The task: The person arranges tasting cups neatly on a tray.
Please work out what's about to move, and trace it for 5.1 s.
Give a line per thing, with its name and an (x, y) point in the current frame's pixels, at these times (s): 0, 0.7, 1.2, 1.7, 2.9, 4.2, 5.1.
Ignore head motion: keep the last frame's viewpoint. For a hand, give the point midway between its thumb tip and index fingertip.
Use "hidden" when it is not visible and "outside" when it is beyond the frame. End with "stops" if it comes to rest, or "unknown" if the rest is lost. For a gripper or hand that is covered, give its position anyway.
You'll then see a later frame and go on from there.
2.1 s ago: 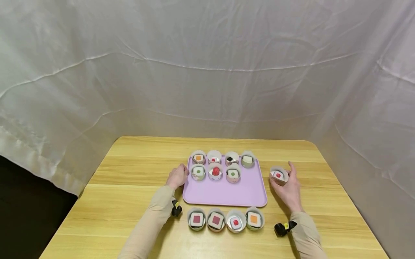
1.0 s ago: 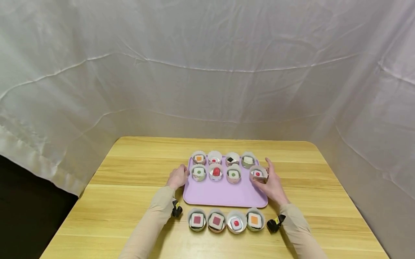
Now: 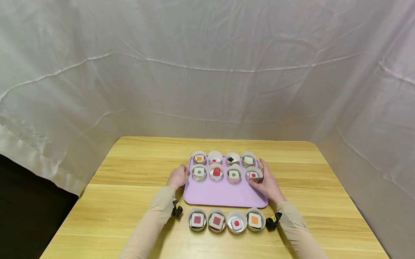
left hand: (189, 172) (189, 172) (189, 172) (189, 172) (184, 178) (197, 218) (201, 222)
right hand: (256, 171) (258, 167) (266, 168) (262, 173) stops

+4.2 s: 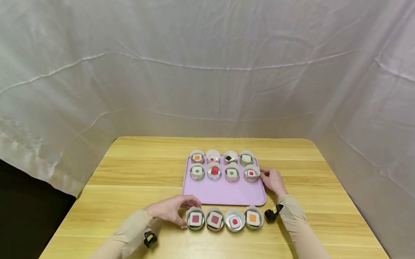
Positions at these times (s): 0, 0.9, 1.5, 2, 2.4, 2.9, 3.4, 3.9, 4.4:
greenish tasting cup with maroon-square piece: (195, 219) (195, 219) (194, 213) (193, 204) (194, 198) (194, 193) stops
left hand: (195, 217) (199, 221) (198, 215) (197, 207) (197, 201) (198, 195) (199, 193) stops

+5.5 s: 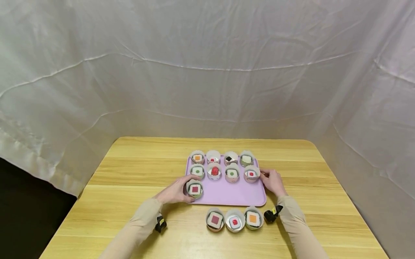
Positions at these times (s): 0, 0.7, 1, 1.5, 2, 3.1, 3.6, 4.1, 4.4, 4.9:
left hand: (199, 190) (197, 188) (198, 188) (197, 186) (200, 187) (207, 206) (209, 211) (211, 216) (214, 218) (217, 220)

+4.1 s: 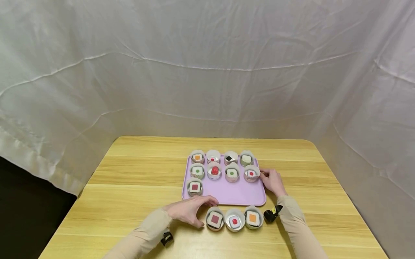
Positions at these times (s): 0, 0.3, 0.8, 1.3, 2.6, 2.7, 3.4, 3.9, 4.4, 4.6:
pinkish tasting cup with maroon-square piece: (215, 219) (215, 219) (215, 219) (215, 219) (213, 207) (213, 205) (214, 196) (215, 192) (215, 190) hidden
left hand: (211, 215) (213, 217) (217, 219) (218, 221) (216, 208) (216, 206) (218, 196) (218, 190) (218, 189) unknown

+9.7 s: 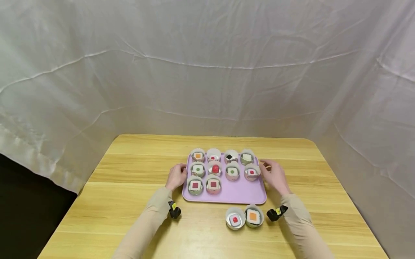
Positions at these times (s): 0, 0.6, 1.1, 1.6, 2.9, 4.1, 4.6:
clear tasting cup with red-dot white piece: (235, 219) (235, 219) (235, 219) (235, 219) (232, 220) (234, 207) (236, 198)
right hand: (262, 162) (239, 177) (225, 202) (223, 220) (231, 227) (234, 211) (235, 201)

